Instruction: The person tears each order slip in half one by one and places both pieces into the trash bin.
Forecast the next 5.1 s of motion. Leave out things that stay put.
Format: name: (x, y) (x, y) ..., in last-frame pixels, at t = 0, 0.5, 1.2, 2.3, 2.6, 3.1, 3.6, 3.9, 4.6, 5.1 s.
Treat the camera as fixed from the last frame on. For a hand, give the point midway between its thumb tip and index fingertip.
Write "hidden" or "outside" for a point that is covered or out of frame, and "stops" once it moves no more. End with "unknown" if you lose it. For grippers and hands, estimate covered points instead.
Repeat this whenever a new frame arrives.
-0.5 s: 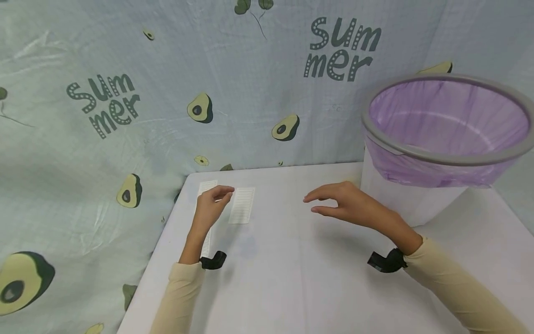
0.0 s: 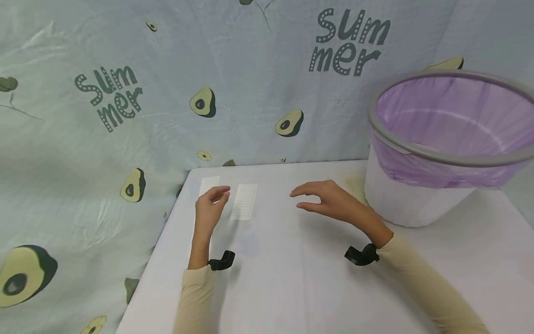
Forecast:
white lined order slip: (244, 201) (244, 201) (244, 201) (240, 204) (242, 207) (243, 202) (250, 202) (260, 206) (273, 198) (287, 199)
left hand: (226, 190) (226, 193) (225, 203) (235, 207) (234, 211) (236, 207) (244, 203) (248, 198) (263, 189) (276, 185)
right hand: (291, 202) (268, 197) (244, 190) (239, 195) (240, 199) (246, 202) (249, 202) (252, 199) (269, 189) (282, 186)

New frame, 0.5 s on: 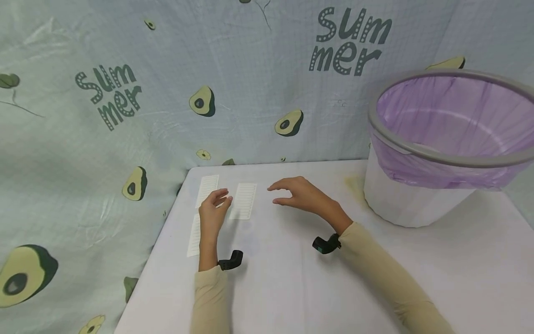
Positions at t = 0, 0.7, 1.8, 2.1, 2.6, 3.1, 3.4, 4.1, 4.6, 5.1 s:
white lined order slip: (244, 201) (244, 201) (239, 204) (241, 207) (242, 202) (249, 202) (260, 206) (272, 198) (286, 199) (293, 201)
left hand: (226, 193) (225, 203) (234, 207) (233, 211) (236, 206) (244, 202) (247, 198) (263, 188) (276, 185) (285, 189)
right hand: (267, 197) (243, 190) (239, 195) (239, 198) (246, 202) (249, 202) (251, 199) (269, 188) (281, 185) (291, 187)

